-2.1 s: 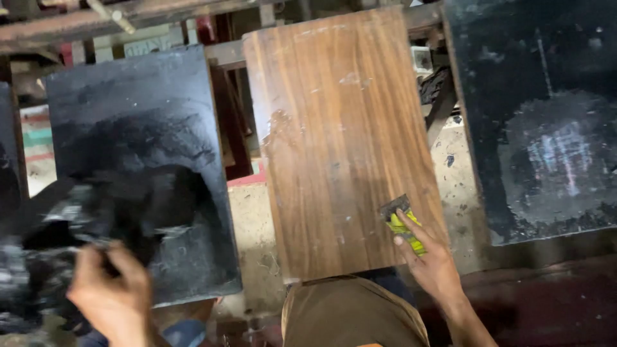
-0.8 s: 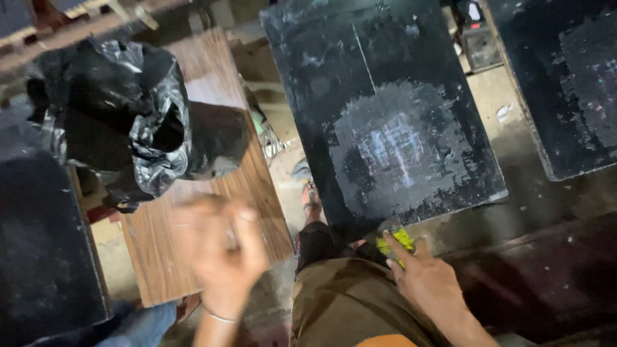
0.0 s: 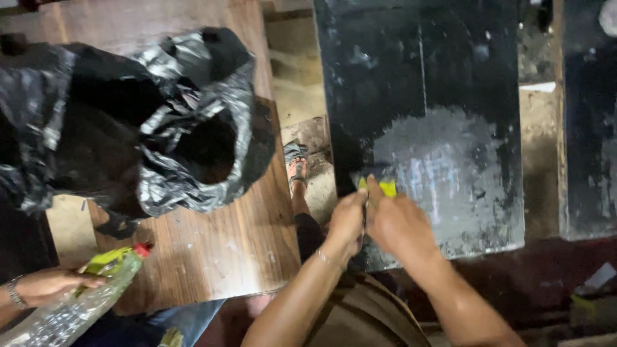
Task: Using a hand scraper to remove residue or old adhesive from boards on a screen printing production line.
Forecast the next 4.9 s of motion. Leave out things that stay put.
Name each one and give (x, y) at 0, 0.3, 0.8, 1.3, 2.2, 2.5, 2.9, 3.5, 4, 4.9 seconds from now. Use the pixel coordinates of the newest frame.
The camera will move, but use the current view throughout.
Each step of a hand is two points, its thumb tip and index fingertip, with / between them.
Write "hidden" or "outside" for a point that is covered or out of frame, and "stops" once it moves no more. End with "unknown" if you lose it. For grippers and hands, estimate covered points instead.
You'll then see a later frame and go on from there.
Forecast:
yellow-handled scraper: (378, 185) (377, 109) (426, 269) (399, 144) (456, 268) (433, 200) (412, 99) (488, 261) (441, 135) (511, 251)
left hand: (363, 189)/(372, 206) (372, 113)/(378, 123) (419, 267)/(428, 276) (389, 148)/(394, 157) (443, 269)/(447, 287) (419, 204)/(427, 216) (398, 103)/(400, 112) (420, 187)/(416, 190) (372, 180)/(376, 177) (410, 148)/(425, 125)
right hand: (368, 209)/(368, 182) (375, 134)/(374, 107) (426, 298)/(418, 263) (393, 168)/(389, 149) (450, 292)/(446, 261) (430, 227)/(428, 207) (411, 125)/(410, 109) (478, 283)/(480, 250) (445, 158)/(435, 140) (502, 272)/(501, 242)

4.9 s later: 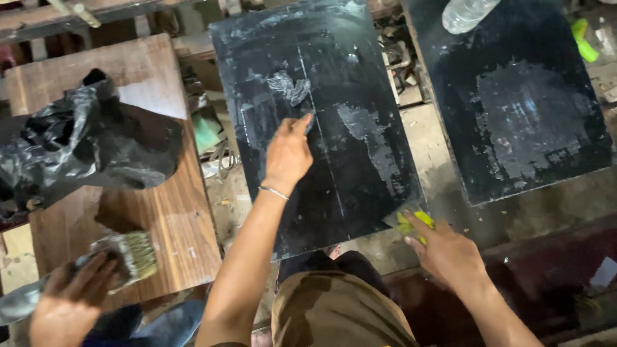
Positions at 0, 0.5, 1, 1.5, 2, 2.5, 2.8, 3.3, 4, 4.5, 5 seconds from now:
yellow-handled scraper: (413, 222) (371, 135) (338, 96) (417, 176) (401, 146) (336, 96) (369, 99) (451, 208) (333, 235) (297, 260) (263, 132)
left hand: (303, 141)/(309, 119) (278, 137)/(275, 117) (330, 79)/(329, 77) (322, 117)/(325, 111) (300, 120)/(296, 103) (320, 69)/(316, 67) (331, 107)/(333, 102) (308, 127)/(315, 108) (250, 212)/(236, 189) (191, 250)/(180, 224) (171, 268)/(165, 242)
right hand: (407, 242)/(405, 215) (374, 154)/(368, 141) (344, 115)/(331, 93) (416, 195)/(413, 174) (401, 163)/(399, 155) (346, 115)/(335, 89) (372, 123)/(368, 91) (468, 221)/(440, 206) (346, 255)/(332, 239) (295, 282)/(292, 255) (262, 149)/(272, 141)

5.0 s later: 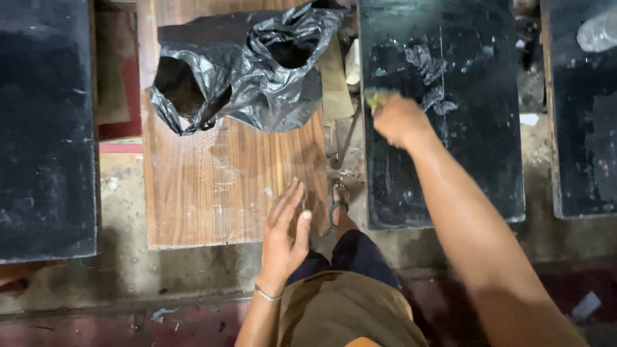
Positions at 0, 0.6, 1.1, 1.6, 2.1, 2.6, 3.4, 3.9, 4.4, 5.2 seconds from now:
yellow-handled scraper: (379, 100) (430, 203) (468, 150) (469, 139) (471, 136) (462, 173) (453, 104) (454, 84) (446, 96) (492, 81)
wad of grey adhesive scrapings: (427, 69) (427, 69) (427, 69) (427, 69) (427, 69) (427, 69) (427, 69) (430, 85) (431, 100) (429, 99)
left hand: (307, 213)/(305, 186) (351, 211)/(350, 187) (377, 187)/(370, 165) (378, 184)/(370, 162) (372, 190)/(363, 168) (357, 198)/(349, 176) (406, 108)/(405, 85) (423, 76)/(419, 72) (418, 112)/(422, 76) (435, 90)/(440, 78)
right hand: (376, 117)/(380, 112) (424, 217)/(425, 194) (467, 167)/(458, 145) (467, 152)/(460, 136) (466, 143)/(463, 135) (455, 195)/(457, 171) (457, 121)/(457, 98) (463, 96)/(449, 74) (453, 112)/(434, 88) (497, 103)/(496, 54)

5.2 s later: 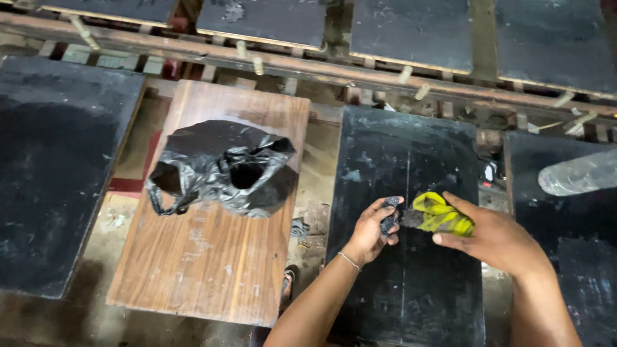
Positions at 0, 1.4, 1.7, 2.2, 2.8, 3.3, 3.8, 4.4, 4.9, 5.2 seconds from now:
yellow-handled scraper: (437, 216) (291, 219) (278, 227) (320, 206) (336, 215) (433, 311) (436, 275) (381, 328) (381, 331) outside
black plastic bag: (224, 172) (225, 175) (231, 180) (247, 171) (242, 172) (240, 159) (243, 168) stops
wad of grey adhesive scrapings: (389, 216) (227, 198) hidden hidden hidden hidden hidden hidden hidden hidden
left hand: (395, 210)/(401, 200) (235, 199)/(246, 204) (234, 179)/(233, 174) (229, 148)/(235, 128) (257, 156)/(246, 135) (261, 179)/(253, 170) (373, 293)/(366, 274) (299, 331)/(298, 313) (296, 331)/(299, 313) (295, 334)/(300, 318)
right hand: (437, 238)/(443, 193) (266, 233)/(276, 208) (253, 238)/(263, 219) (296, 214)/(309, 196) (317, 217)/(331, 208) (424, 325)/(446, 296) (429, 301)/(427, 274) outside/(379, 319) outside/(391, 323) outside/(375, 338)

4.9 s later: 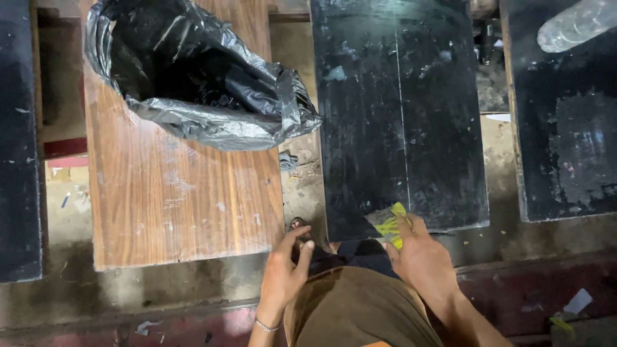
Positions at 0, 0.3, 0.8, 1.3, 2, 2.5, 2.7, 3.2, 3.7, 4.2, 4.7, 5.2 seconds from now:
yellow-handled scraper: (391, 226) (388, 243) (357, 119) (412, 145) (389, 33) (352, 85) (400, 64) (387, 73) (360, 118) (375, 76) (236, 75) (253, 63)
left hand: (309, 244)/(309, 228) (310, 247)/(311, 232) (319, 238)/(321, 225) (326, 180)/(324, 173) (335, 160)/(323, 145) (326, 167)/(315, 154) (335, 150)/(321, 131) (340, 136)/(331, 110) (343, 136)/(339, 115) (363, 101)/(368, 60) (140, 53)/(137, 27) (212, 18)/(205, 9)
right hand: (386, 247)/(400, 217) (382, 265)/(387, 234) (353, 146)/(358, 125) (421, 177)/(412, 148) (418, 26)/(391, 38) (375, 80)/(359, 96) (427, 50)/(393, 67) (404, 73)/(383, 80) (375, 124)/(359, 123) (388, 107)/(370, 72) (245, 81)/(247, 84) (263, 56)/(254, 58)

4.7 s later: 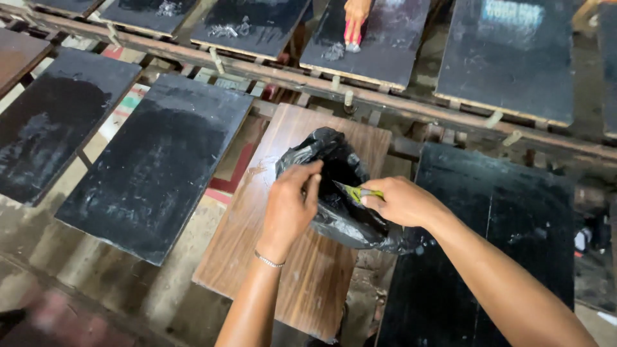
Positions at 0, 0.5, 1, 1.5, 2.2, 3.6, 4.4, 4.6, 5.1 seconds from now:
yellow-handled scraper: (359, 194) (376, 193) (386, 177) (386, 176) (388, 176) outside (564, 255) (535, 232) (457, 235)
left hand: (320, 173)/(325, 160) (363, 162)/(360, 155) (359, 164)/(355, 159) (354, 164)/(352, 164) (351, 164)/(354, 161) (318, 172)/(322, 175) (318, 265)/(329, 234) (383, 285)/(387, 272) (394, 252)/(399, 239)
right hand: (364, 201)/(363, 201) (386, 193)/(377, 189) (396, 180)/(386, 171) (395, 178)/(387, 166) (393, 177)/(389, 153) outside (589, 283)/(553, 263) (577, 247)/(535, 244) (481, 250)/(461, 245)

